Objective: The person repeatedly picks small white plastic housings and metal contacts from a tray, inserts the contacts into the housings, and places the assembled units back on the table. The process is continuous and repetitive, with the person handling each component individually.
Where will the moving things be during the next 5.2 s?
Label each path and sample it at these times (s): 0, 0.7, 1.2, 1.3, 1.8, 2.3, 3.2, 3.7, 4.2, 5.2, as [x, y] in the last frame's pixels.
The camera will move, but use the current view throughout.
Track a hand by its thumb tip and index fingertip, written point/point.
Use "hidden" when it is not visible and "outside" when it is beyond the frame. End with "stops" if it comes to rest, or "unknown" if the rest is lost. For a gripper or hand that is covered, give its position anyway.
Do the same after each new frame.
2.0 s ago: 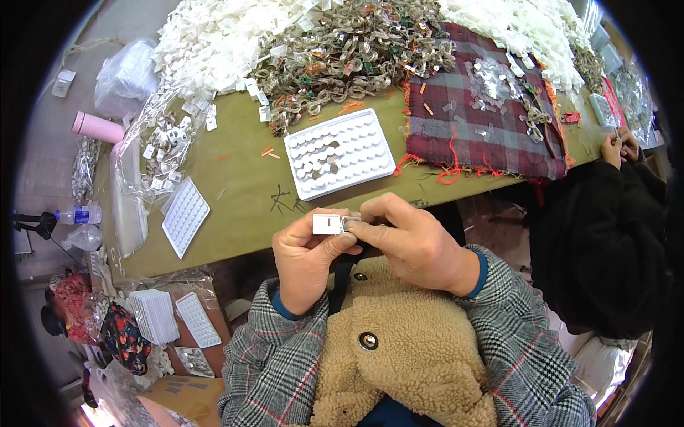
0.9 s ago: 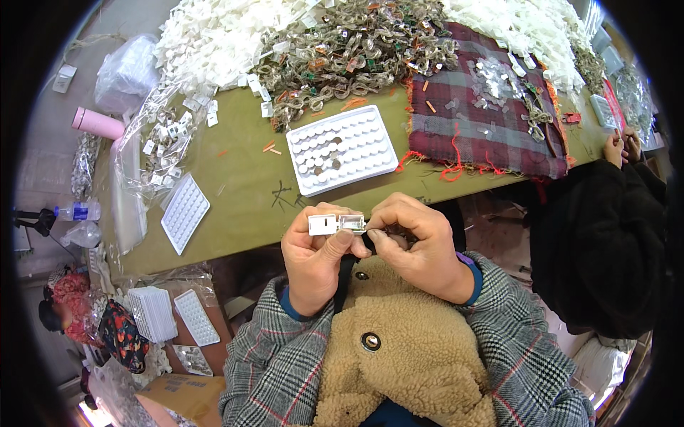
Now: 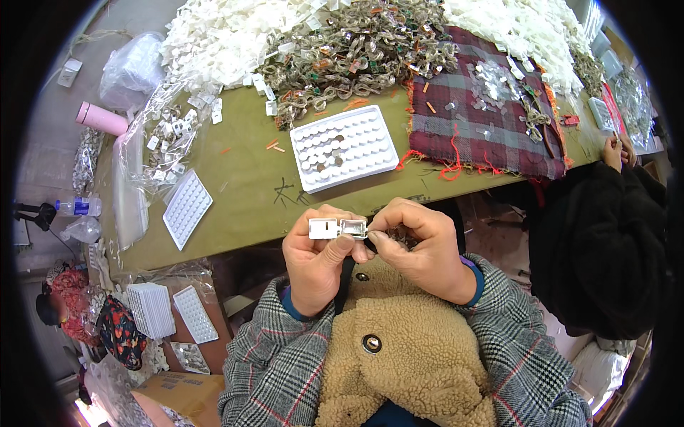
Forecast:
white hinged plastic housing: [338, 228] [334, 223] [351, 212] [356, 212] [323, 208] [309, 198] [340, 235] [329, 271] [317, 202] [339, 207]
coiled wire with small circuit board: [398, 234] [386, 226] [367, 224] [364, 224] [346, 222] [331, 211] [361, 257] hidden hidden [362, 222]
silver button cell battery: hidden hidden hidden hidden hidden [337, 148] [345, 247] hidden hidden hidden
left hand: [349, 240]/[347, 223] [338, 230]/[342, 220] [345, 222]/[358, 207] [353, 225]/[363, 215] [312, 216]/[332, 202] [297, 208]/[319, 193] [327, 248]/[346, 235] [326, 282]/[342, 272] [313, 202]/[324, 195] [335, 214]/[349, 200]
right hand: [372, 237]/[375, 229] [366, 234]/[367, 234] [376, 225]/[378, 215] [371, 227]/[375, 219] [363, 170]/[346, 154] [360, 164]/[342, 146] [363, 254]/[349, 238] [367, 300]/[347, 294] [387, 135]/[380, 122] [358, 139]/[358, 131]

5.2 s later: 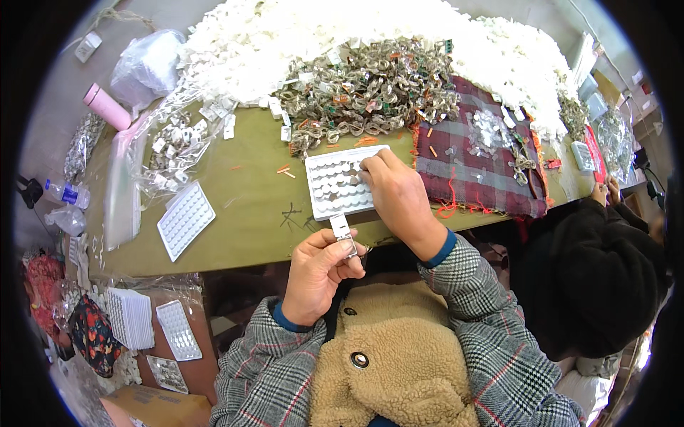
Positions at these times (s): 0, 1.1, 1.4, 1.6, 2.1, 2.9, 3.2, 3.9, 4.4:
white hinged plastic housing: [344, 236] [371, 243] [374, 265] [374, 265] [385, 281] [364, 306] [375, 285] [394, 257] [390, 275]
coiled wire with small circuit board: [366, 251] [382, 267] [387, 272] hidden hidden hidden [393, 287] [410, 260] hidden
silver button cell battery: [361, 174] [376, 251] hidden hidden hidden hidden hidden hidden hidden
left hand: [341, 242]/[354, 230] [363, 256]/[373, 248] [374, 274]/[382, 263] [373, 275]/[381, 269] [373, 286]/[381, 280] [352, 293]/[363, 297] [366, 282]/[374, 272] [387, 250]/[396, 245] [376, 267]/[386, 265]
right hand: [366, 174]/[366, 167] [374, 286]/[380, 253] [397, 246]/[392, 248] [373, 261]/[376, 259] [386, 292]/[391, 278] [370, 318]/[377, 313] [441, 217]/[445, 211] [454, 184]/[452, 181] [406, 282]/[391, 254]

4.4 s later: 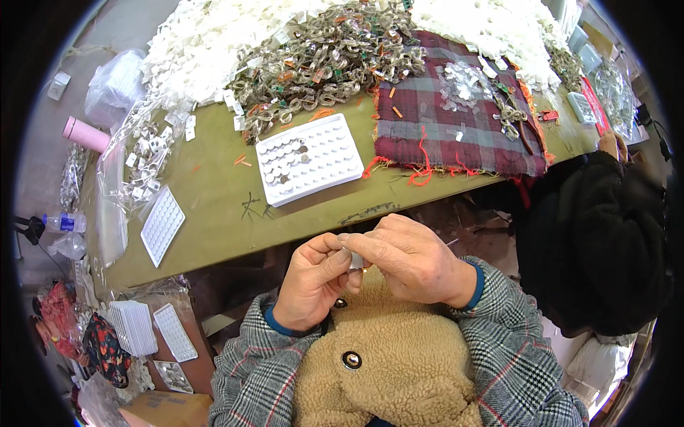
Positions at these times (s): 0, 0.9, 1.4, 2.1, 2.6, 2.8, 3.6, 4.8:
white hinged plastic housing: [355, 258] [287, 230] hidden hidden hidden hidden hidden hidden
white hinged plastic housing: hidden hidden [221, 130] [205, 125] [341, 264] [335, 255] [342, 257] [318, 253]
white hinged plastic housing: hidden hidden hidden [195, 143] hidden hidden hidden [305, 258]
left hand: [340, 250]/[353, 247] [279, 230]/[292, 207] [237, 124]/[231, 124] [198, 126]/[205, 119] [333, 269]/[346, 258] [328, 263]/[337, 251] [334, 262]/[344, 251] [307, 258]/[332, 253]
right hand: [375, 265]/[346, 235] [349, 223]/[334, 207] [439, 135]/[368, 131] [460, 137]/[374, 123] [550, 117]/[554, 88] [588, 112]/[581, 92] [584, 103]/[577, 93] [343, 168]/[341, 162]

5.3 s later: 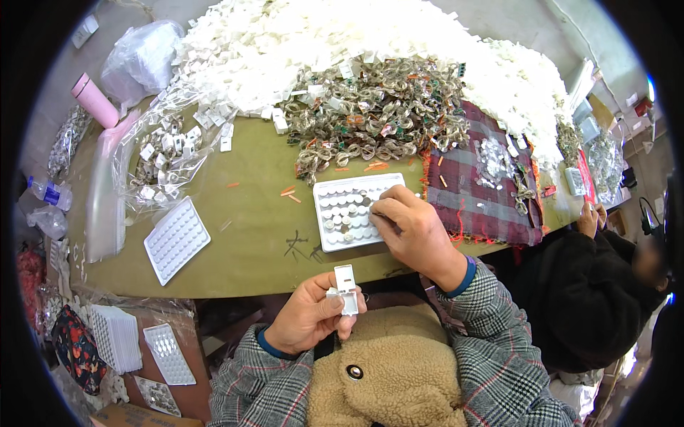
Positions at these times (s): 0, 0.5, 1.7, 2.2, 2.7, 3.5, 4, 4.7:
white hinged plastic housing: [347, 290] [292, 251] [346, 282] [374, 291] [391, 309] [398, 310] [389, 294] [381, 294]
white hinged plastic housing: [332, 294] [278, 262] hidden hidden [378, 315] [384, 319] [377, 306] [367, 305]
coiled wire with green circuit board: hidden hidden [383, 267] [398, 313] [395, 284] [416, 281] [425, 286] [394, 302]
left hand: [339, 296]/[354, 289] [294, 261]/[298, 251] [335, 289]/[361, 273] [369, 297]/[386, 289] [396, 317]/[394, 300] [405, 320]/[402, 292] [398, 307]/[395, 290] [376, 303]/[384, 292]
right hand: [380, 219]/[375, 212] [413, 168]/[413, 162] [398, 261]/[397, 250] [413, 317]/[414, 309] [404, 299]/[400, 294] [423, 280]/[417, 276] [431, 287]/[424, 283] [398, 303]/[396, 298]

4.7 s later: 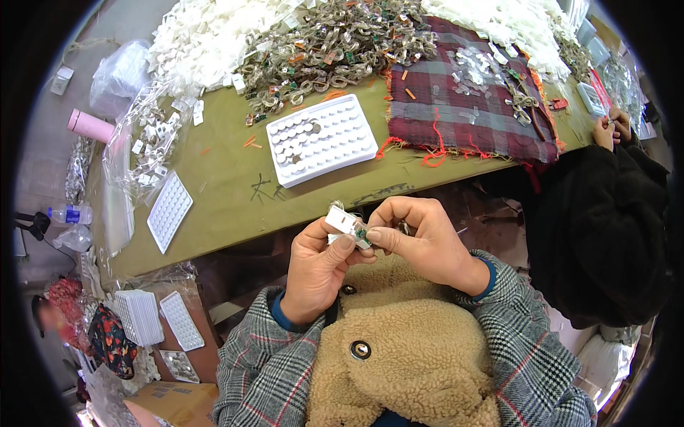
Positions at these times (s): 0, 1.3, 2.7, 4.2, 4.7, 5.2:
white hinged plastic housing: [348, 225] [341, 240] [352, 219] [320, 200] [321, 206] [300, 210]
white hinged plastic housing: [333, 239] hidden [328, 242] [300, 225] [302, 235] [280, 227]
coiled wire with green circuit board: [366, 234] [372, 245] hidden hidden hidden [326, 226]
left hand: [343, 236]/[354, 224] [360, 249]/[345, 233] [354, 239]/[358, 222] [310, 217]/[322, 202] [313, 224]/[326, 217] [301, 218]/[310, 209]
right hand: [369, 234]/[369, 230] [377, 245]/[376, 239] [361, 233]/[369, 224] [339, 215]/[330, 203] [338, 223]/[317, 204] [330, 175]/[308, 162]

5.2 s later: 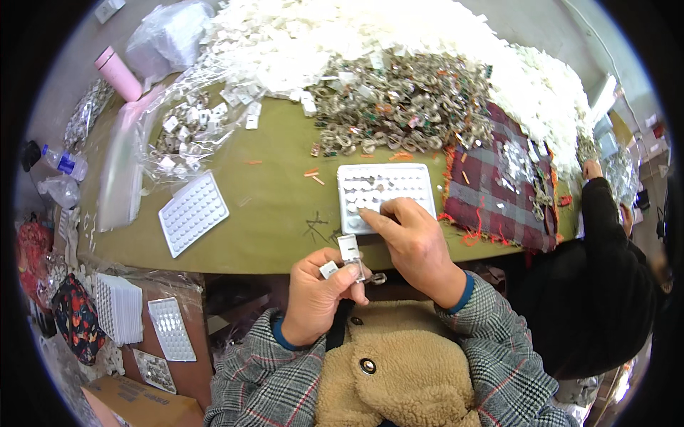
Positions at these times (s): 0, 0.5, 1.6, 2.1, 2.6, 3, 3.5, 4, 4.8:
white hinged plastic housing: [352, 258] [366, 250] [381, 267] [380, 275] [395, 293] [401, 293] [414, 281] [412, 286] [405, 282]
white hinged plastic housing: [328, 269] [341, 250] [356, 284] [361, 285] [369, 291] [381, 290] [390, 277] [393, 278] [381, 281]
coiled wire with green circuit board: [375, 279] hidden hidden [402, 295] hidden hidden hidden [431, 291] [422, 285]
silver button cell battery: [360, 211] hidden [384, 278] hidden hidden hidden hidden hidden hidden
left hand: [353, 267]/[360, 259] [362, 245]/[367, 245] [372, 279]/[379, 271] [381, 283]/[387, 277] [378, 283]/[393, 283] [393, 282]/[401, 289] [403, 268]/[411, 277] [404, 275]/[412, 273] [391, 278]/[406, 269]
right hand: [386, 232]/[372, 215] [400, 224]/[397, 221] [392, 282]/[390, 273] [411, 289]/[400, 271] [398, 308]/[403, 285] [404, 310]/[416, 302] [417, 296]/[428, 281] [468, 259]/[474, 248] [457, 257]/[458, 254]

